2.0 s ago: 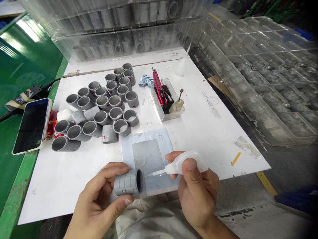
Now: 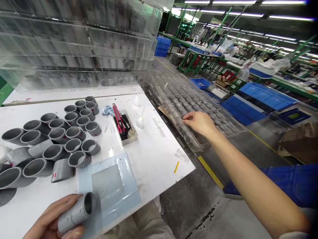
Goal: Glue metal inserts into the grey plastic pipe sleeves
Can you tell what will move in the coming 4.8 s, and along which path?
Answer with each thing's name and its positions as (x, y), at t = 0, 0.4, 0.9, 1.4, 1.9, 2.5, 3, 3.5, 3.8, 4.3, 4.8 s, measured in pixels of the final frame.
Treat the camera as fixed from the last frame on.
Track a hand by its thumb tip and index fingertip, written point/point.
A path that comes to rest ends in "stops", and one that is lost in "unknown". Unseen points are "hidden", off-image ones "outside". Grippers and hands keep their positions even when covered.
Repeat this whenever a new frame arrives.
grey plastic pipe sleeve: hidden hidden hidden (81, 213) (83, 213) (78, 219) (78, 218) (78, 220) (75, 220) (84, 198) (95, 187)
round metal insert: (184, 119) (185, 120) (151, 156) (150, 158) (120, 186) (98, 207) (96, 208) (95, 209) (93, 211) (96, 189) (96, 186)
right hand: (183, 120)/(186, 120) (187, 118)/(189, 117) (155, 158)/(155, 155) (154, 158)/(149, 156) (127, 188)/(122, 182) (106, 212)/(101, 203) (103, 214)/(97, 203) (102, 217)/(96, 205) (98, 213)/(95, 204) (99, 219)/(97, 191) (130, 145)/(132, 138)

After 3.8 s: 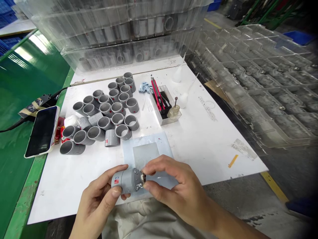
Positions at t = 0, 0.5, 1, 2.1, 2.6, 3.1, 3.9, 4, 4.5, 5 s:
grey plastic pipe sleeve: (124, 181) (130, 166) (138, 159) (139, 156) (140, 155) (140, 157) (146, 164) stops
round metal insert: (138, 179) (139, 162) (139, 159) (138, 157) (139, 157) (139, 157) hidden hidden hidden hidden
thin metal rod tool: (175, 104) (175, 104) (175, 104) (141, 151) (139, 146) (203, 108) (171, 153) (167, 159) (148, 158) (156, 156)
left hand: (120, 181)/(124, 168) (134, 170)/(133, 149) (138, 161)/(137, 150) (138, 163)/(136, 145) (141, 161)/(137, 146) (141, 162)/(137, 149) (142, 169)/(144, 154) stops
right hand: (144, 184)/(141, 175) (146, 189)/(138, 163) (178, 125)/(176, 117) (151, 150)/(142, 148) (144, 145)/(137, 145) (215, 96)/(218, 90) unknown

